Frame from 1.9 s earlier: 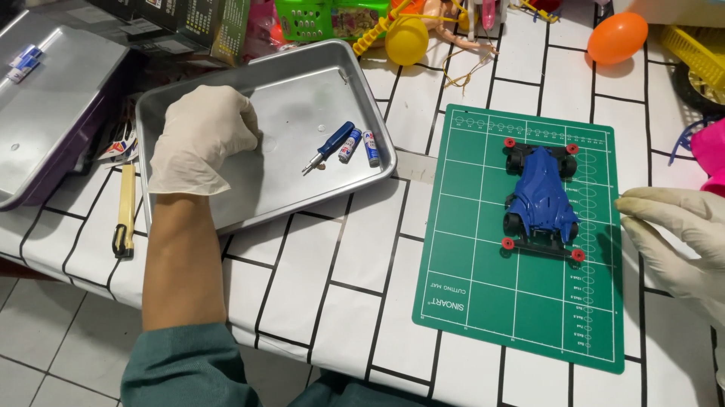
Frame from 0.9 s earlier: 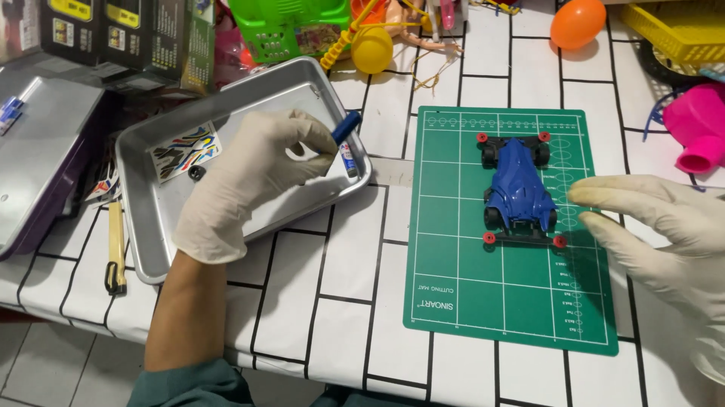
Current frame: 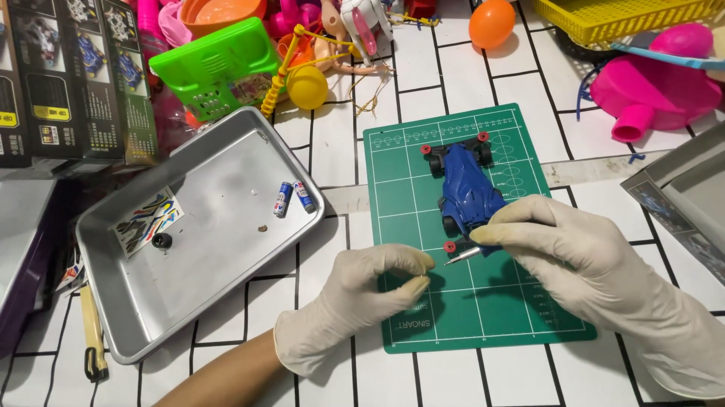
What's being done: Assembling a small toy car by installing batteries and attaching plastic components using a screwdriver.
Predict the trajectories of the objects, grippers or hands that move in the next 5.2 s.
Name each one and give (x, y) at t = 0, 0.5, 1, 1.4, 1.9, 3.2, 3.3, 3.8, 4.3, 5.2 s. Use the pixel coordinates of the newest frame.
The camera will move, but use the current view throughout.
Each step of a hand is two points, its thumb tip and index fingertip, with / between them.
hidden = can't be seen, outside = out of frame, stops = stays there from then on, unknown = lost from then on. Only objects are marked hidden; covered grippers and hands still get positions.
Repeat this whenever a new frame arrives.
blue-handled screwdriver: (476, 250) (512, 172) (498, 207) (489, 210) (482, 208) (495, 202) (495, 203) (495, 204) (499, 203) (487, 226)
left hand: (429, 280)/(421, 276) (442, 209)/(430, 190) (451, 219)/(440, 193) (451, 222)/(440, 195) (457, 215)/(446, 195) (442, 217)/(431, 193) (443, 218)/(432, 194) (443, 218)/(434, 196) (445, 219)/(433, 191) (453, 266)/(445, 230)
right hand: (511, 247)/(477, 238) (514, 178)/(511, 155) (502, 217)/(502, 199) (497, 218)/(495, 201) (486, 210)/(484, 193) (494, 211)/(493, 188) (493, 210)/(493, 189) (495, 210)/(493, 189) (497, 210)/(497, 187) (479, 240)/(482, 192)

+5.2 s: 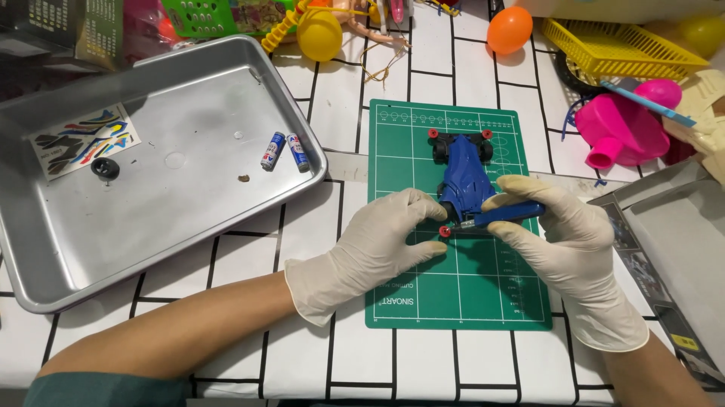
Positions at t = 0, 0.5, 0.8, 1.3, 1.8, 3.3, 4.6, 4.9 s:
blue-handled screwdriver: (498, 215) (494, 219) (493, 220) (487, 222) (483, 221) (471, 224) (467, 227) (466, 229)
left hand: (444, 251)/(444, 214) (449, 246)/(445, 220) (443, 245)/(443, 222) (444, 248)/(443, 218) (448, 240)/(450, 224) (442, 232)/(447, 222) stops
right hand: (488, 227)/(505, 181) (481, 232)/(495, 185) (478, 233)/(492, 185) (474, 232)/(488, 186) (471, 230)/(485, 186) (485, 226)/(485, 203) (482, 223)/(487, 211) (482, 224)/(481, 217)

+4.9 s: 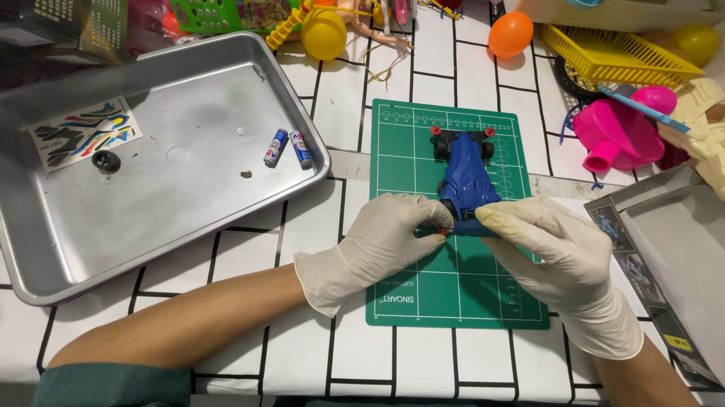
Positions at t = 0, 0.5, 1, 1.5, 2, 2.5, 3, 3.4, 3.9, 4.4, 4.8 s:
blue-handled screwdriver: (470, 227) (467, 227) (465, 231) (465, 230) (465, 230) (474, 230) (471, 230) (472, 229) (506, 217) (570, 197) (573, 196)
left hand: (443, 235)/(450, 223) (444, 236)/(450, 223) (442, 236)/(450, 225) (442, 236)/(448, 226) (442, 235)/(448, 224) (442, 237)/(449, 225) (443, 238)/(449, 223) (444, 238)/(450, 223) (442, 237)/(450, 223) (417, 151)/(375, 159) (151, 142)/(121, 115)
right hand: (486, 223)/(486, 215) (485, 227)/(481, 216) (476, 231)/(480, 224) (485, 231)/(478, 219) (481, 225)/(484, 218) (475, 235)/(489, 214) (481, 234)/(487, 213) (481, 233)/(485, 211) (513, 220)/(540, 188) (591, 194)/(607, 159) (578, 185)/(600, 162)

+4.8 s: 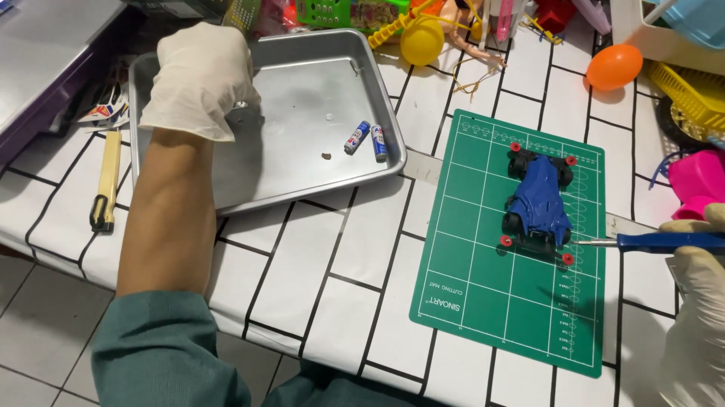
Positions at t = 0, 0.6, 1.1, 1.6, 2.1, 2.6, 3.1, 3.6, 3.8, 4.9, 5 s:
blue-handled screwdriver: (657, 241) (658, 245) (657, 243) (657, 245) (655, 244) (603, 256) (592, 256) (591, 256) stops
silver metal tray: (266, 124) (266, 124) (266, 124) (280, 128) (315, 150) stops
left hand: (256, 110)/(238, 83) (257, 106)/(248, 89) (288, 97)/(306, 101) (381, 161)/(385, 171) (441, 192)/(437, 195) (523, 264)/(539, 238) (519, 259)/(536, 232) (521, 254)/(535, 226) stops
right hand: (666, 230)/(699, 210) (679, 246)/(711, 214) (679, 244)/(715, 208) (673, 250)/(714, 214) (667, 252)/(715, 213) (617, 262)/(638, 232) (603, 264)/(627, 236) (602, 265)/(625, 241) (601, 263)/(621, 241) (586, 263)/(619, 242) (588, 263)/(618, 241)

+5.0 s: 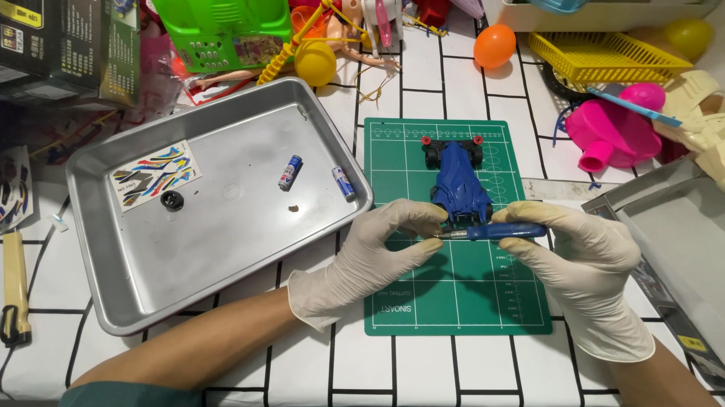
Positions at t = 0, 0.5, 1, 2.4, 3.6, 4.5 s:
blue-handled screwdriver: (495, 232) (523, 220) (550, 211) (536, 216) (534, 218) (524, 222)
left hand: (442, 246)/(442, 216) (444, 242)/(444, 211) (486, 255)/(497, 216) (507, 247)/(501, 223) (501, 235)/(505, 231) (499, 236)/(503, 232)
right hand: (499, 237)/(517, 211) (525, 227)/(551, 187) (546, 215)/(565, 176) (533, 223)/(546, 190) (529, 225)/(540, 194) (538, 223)/(536, 207)

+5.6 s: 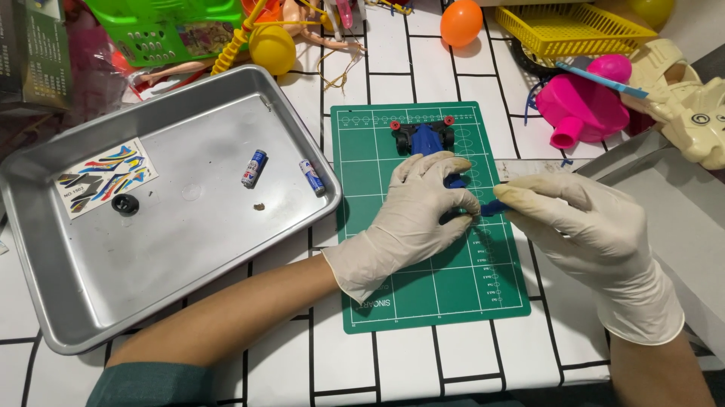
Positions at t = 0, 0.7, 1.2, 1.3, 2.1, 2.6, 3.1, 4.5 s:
blue-handled screwdriver: (493, 208) (494, 208) (493, 209) (494, 208) (496, 207) (497, 209) (496, 210) (552, 177)
left hand: (474, 221)/(477, 218) (471, 222)/(475, 217) (472, 221)/(476, 217) (474, 221)/(477, 219) (473, 222)/(477, 219) (473, 223)/(477, 220) (473, 223)/(477, 220) (227, 171)/(231, 165)
right hand: (503, 197)/(501, 190) (512, 204)/(506, 189) (508, 205)/(500, 190) (510, 199)/(505, 190) (512, 201)/(506, 186) (511, 210)/(504, 186) (504, 208)/(504, 190) (557, 173)/(570, 135)

